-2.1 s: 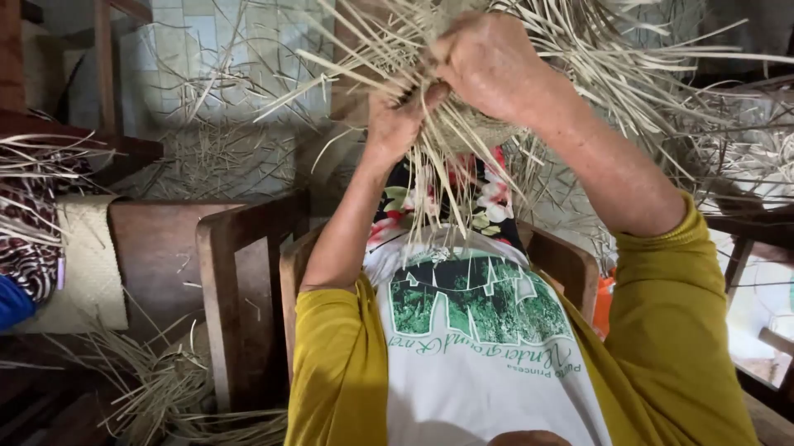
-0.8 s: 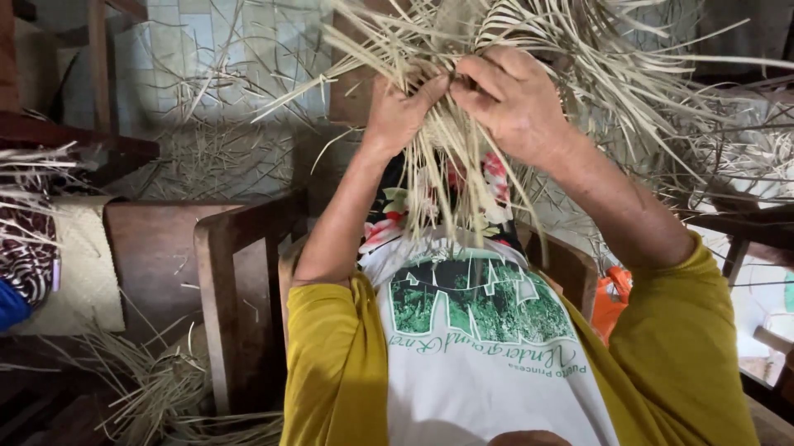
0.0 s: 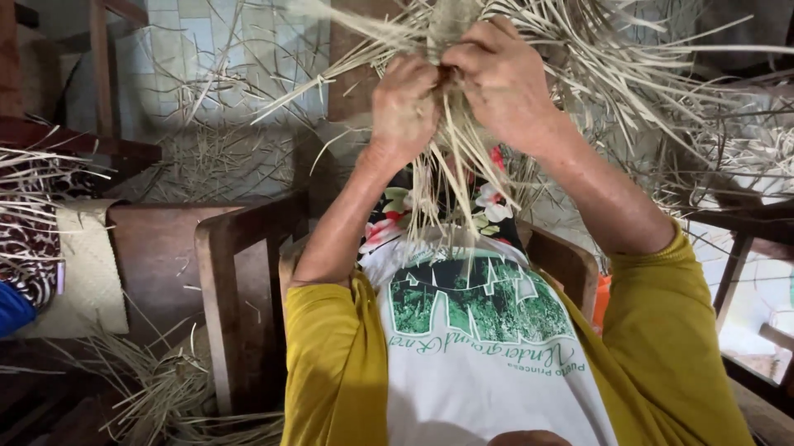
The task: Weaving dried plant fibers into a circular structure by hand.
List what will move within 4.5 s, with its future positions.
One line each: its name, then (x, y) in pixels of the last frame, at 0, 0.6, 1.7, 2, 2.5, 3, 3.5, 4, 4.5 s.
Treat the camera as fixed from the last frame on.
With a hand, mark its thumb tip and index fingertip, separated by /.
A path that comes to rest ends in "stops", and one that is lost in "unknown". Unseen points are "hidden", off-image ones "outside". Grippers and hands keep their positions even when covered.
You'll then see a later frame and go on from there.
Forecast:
left hand: (436, 74)/(442, 84) (448, 74)/(449, 79) (458, 69)/(448, 63) (455, 60)/(446, 62) (451, 65)/(450, 48) (460, 77)/(451, 73) (448, 62)/(444, 58) (453, 74)/(451, 72) (447, 64)/(436, 81)
right hand: (437, 70)/(448, 69) (450, 79)/(455, 80) (486, 115)/(471, 123) (444, 150)/(454, 147) (489, 82)/(481, 82) (477, 111)/(464, 106) (472, 91)/(475, 80) (473, 88)/(466, 84) (461, 93)/(473, 97)

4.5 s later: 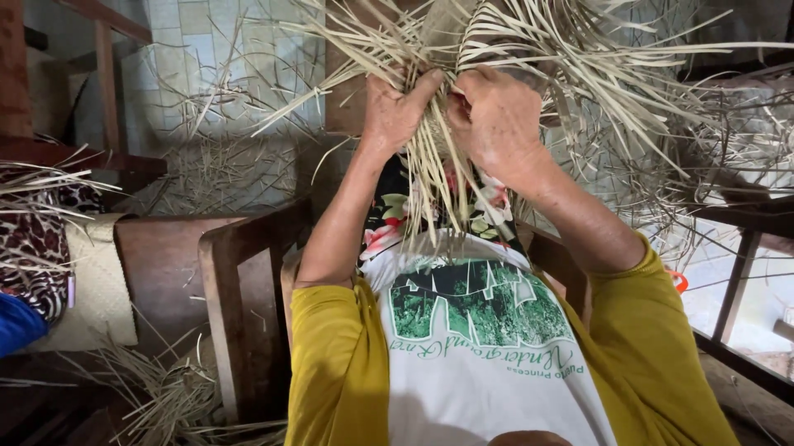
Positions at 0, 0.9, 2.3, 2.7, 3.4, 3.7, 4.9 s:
left hand: (436, 71)/(426, 89) (438, 69)/(438, 75) (451, 85)/(377, 73) (450, 81)/(432, 51) (448, 84)/(410, 58) (447, 86)/(427, 64) (444, 104)/(424, 89)
right hand: (452, 98)/(465, 102) (464, 96)/(464, 85) (466, 137)/(461, 141) (531, 178)/(524, 182) (565, 210)/(556, 211) (507, 196)/(513, 210) (479, 130)/(468, 136)

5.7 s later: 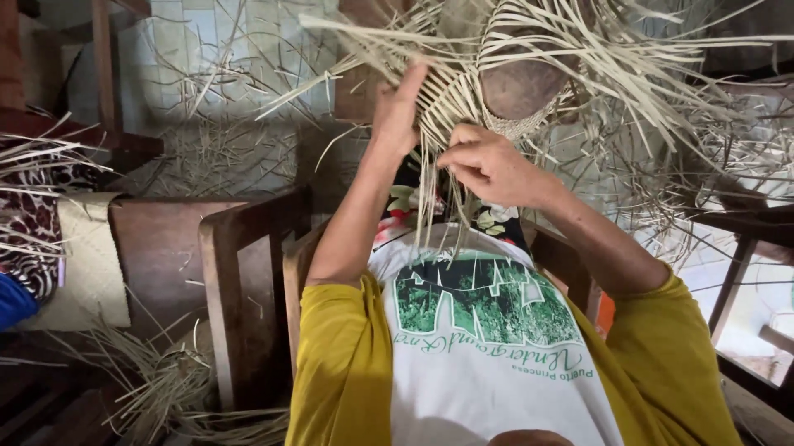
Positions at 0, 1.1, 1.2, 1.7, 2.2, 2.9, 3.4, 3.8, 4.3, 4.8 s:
left hand: (426, 58)/(414, 69) (342, 108)/(345, 113) (368, 117)/(361, 121) (403, 112)/(403, 145) (421, 114)/(418, 114) (418, 114)/(417, 120) (412, 112)/(415, 136) (415, 119)/(418, 123) stops
right hand: (450, 167)/(438, 170) (438, 121)/(439, 129) (433, 118)/(442, 130) (432, 104)/(447, 112) unknown

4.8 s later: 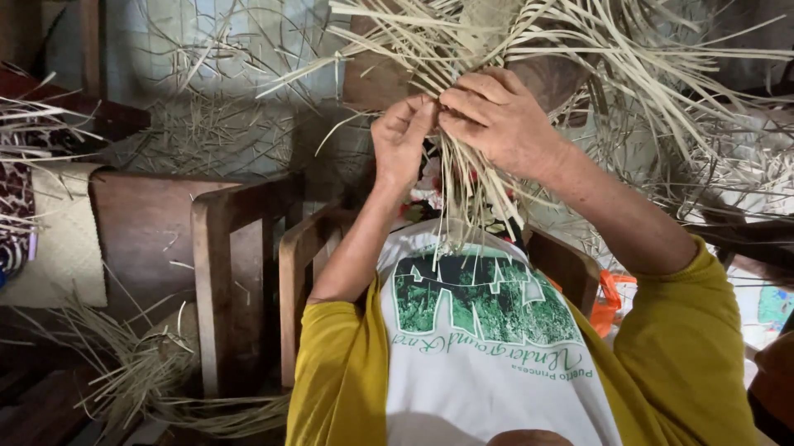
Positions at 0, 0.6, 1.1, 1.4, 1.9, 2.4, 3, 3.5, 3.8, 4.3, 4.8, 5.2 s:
partly woven straw piece: (494, 62) (492, 64) (495, 63) (497, 64) (503, 62) (495, 59) (497, 64) (494, 59) (498, 61) (494, 61) (497, 63) (508, 83)
left hand: (428, 106)/(433, 118) (431, 108)/(436, 112) (435, 107)/(420, 122) (438, 97)/(428, 123) (444, 98)/(452, 99) (442, 97)/(424, 118) (452, 83)/(446, 113) (460, 85)/(456, 100) (454, 80)/(460, 91) (463, 86)/(464, 92) (463, 77)/(465, 90) (467, 83)/(463, 75)
right hand: (443, 124)/(443, 112) (437, 115)/(440, 109) (435, 99)/(443, 90) (454, 109)/(455, 101) (443, 95)/(447, 90) (445, 99)/(446, 78) (458, 96)/(472, 91) (463, 65)/(469, 68) (470, 85)/(467, 86) (455, 67)/(466, 68) (477, 90)/(485, 97) (517, 143)/(511, 141)

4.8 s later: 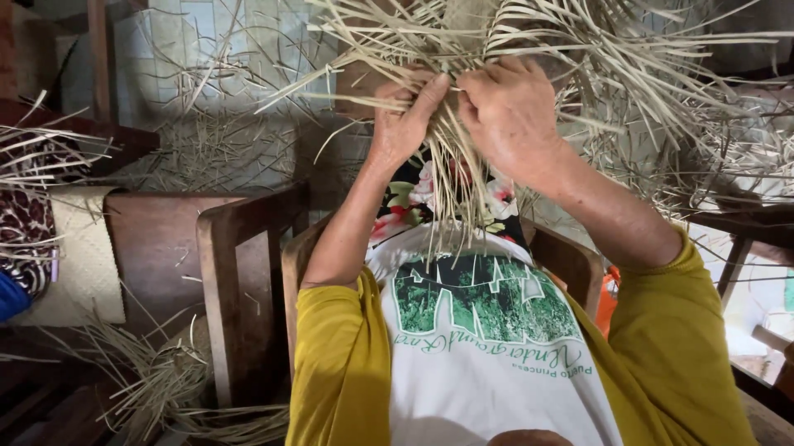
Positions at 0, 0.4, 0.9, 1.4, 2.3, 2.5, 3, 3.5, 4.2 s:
partly woven straw piece: (478, 64) (489, 83) (484, 79) (480, 80) (488, 79) (488, 73) (483, 90) (471, 75) (472, 72)
short dried fiber strand: hidden hidden hidden hidden hidden hidden (409, 148) (331, 122) hidden
left hand: (443, 80)/(447, 93) (450, 85)/(446, 77) (448, 86)/(443, 70) (444, 101)/(446, 88) (396, 120)/(400, 122) (419, 147)/(420, 149) (392, 163)/(389, 181) (338, 160)/(343, 163) (371, 145)/(363, 138)
right hand: (461, 92)/(469, 98) (503, 141)/(498, 140) (551, 204)/(541, 201) (528, 171)/(527, 181) (438, 152)/(417, 147) (421, 143)/(406, 129) (485, 76)/(484, 84) (495, 98)/(488, 103) (490, 106)/(485, 103)

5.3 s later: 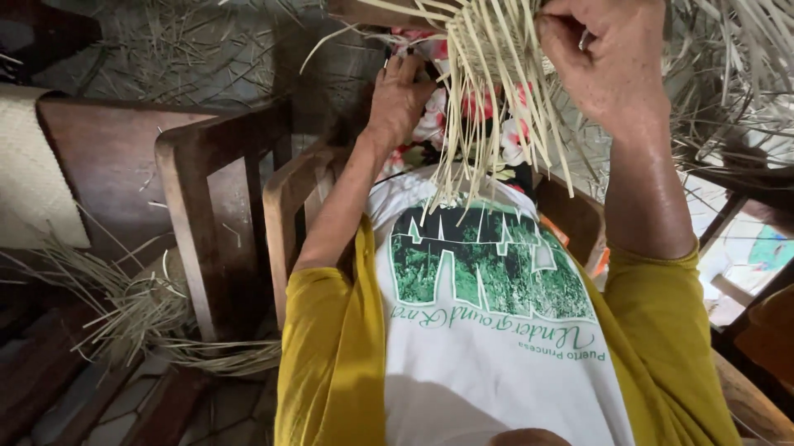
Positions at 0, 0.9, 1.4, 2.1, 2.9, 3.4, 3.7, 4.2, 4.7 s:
partly woven straw piece: (527, 19) outside stops
long dried fiber strand: (399, 42) (417, 156) (437, 108) (566, 134) (526, 198) (558, 88) (571, 63) (467, 98) (508, 105)
left hand: (426, 91)/(421, 83) (387, 151)/(397, 157) (422, 88)/(430, 96) (317, 32)/(329, 41) (460, 209)/(472, 181) (305, 67)/(322, 66) (285, 49)/(300, 47) (449, 94)/(452, 114) (487, 126)/(467, 142)
right hand: (560, 15)/(567, 47) (572, 81)/(550, 92) (442, 112)/(449, 129) outside (589, 187)/(575, 187) outside unknown

